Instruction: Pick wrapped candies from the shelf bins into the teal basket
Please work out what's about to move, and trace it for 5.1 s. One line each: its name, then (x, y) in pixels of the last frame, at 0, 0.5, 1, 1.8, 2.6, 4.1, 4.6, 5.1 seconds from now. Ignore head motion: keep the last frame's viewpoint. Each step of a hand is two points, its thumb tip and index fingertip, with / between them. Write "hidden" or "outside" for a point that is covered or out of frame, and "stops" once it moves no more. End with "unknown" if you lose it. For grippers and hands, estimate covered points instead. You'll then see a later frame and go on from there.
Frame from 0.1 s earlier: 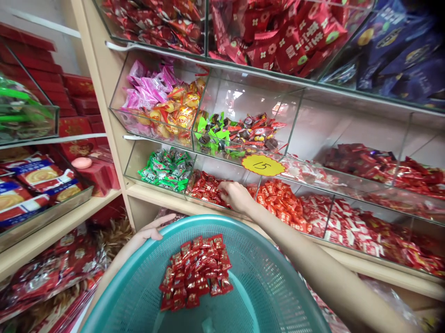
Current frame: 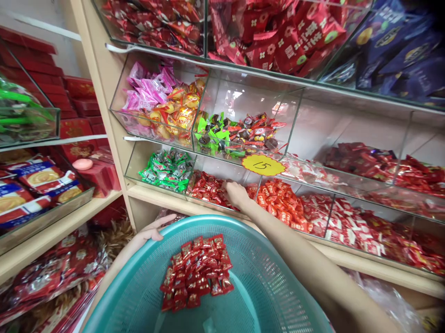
red wrapped candy: hidden (227, 185) (216, 215) (207, 231) (210, 242) hidden hidden hidden
red wrapped candy: hidden hidden hidden hidden hidden hidden (227, 190) (216, 208)
right hand: (228, 192)/(224, 192) (227, 185)/(224, 187) (222, 214)/(223, 217) (223, 242)/(213, 236) (216, 247)/(216, 250) (226, 199)/(224, 200) (228, 188)/(228, 190) (221, 202)/(224, 203)

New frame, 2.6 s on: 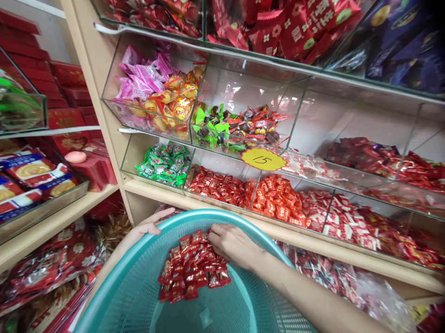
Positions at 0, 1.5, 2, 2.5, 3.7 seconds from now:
red wrapped candy: hidden hidden (225, 184) (214, 203) (212, 237)
right hand: (213, 242)/(214, 244) (224, 194)/(222, 195) (226, 183)/(226, 185) (219, 197)/(222, 198) (216, 232)/(219, 235)

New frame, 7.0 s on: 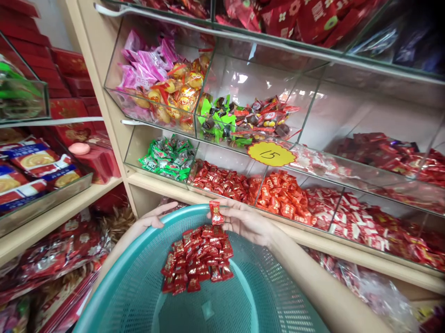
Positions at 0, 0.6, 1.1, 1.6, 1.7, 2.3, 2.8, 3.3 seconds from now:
red wrapped candy: (216, 213) (211, 220) (195, 223) (198, 227) (198, 227) (195, 233) (196, 234) (187, 235)
right hand: (220, 211)/(214, 205) (210, 223)/(212, 210) (193, 223)/(195, 218) (196, 231)/(197, 229) (196, 232)/(197, 230) (194, 230)/(193, 234) (190, 241)/(192, 232) (186, 246)/(185, 238)

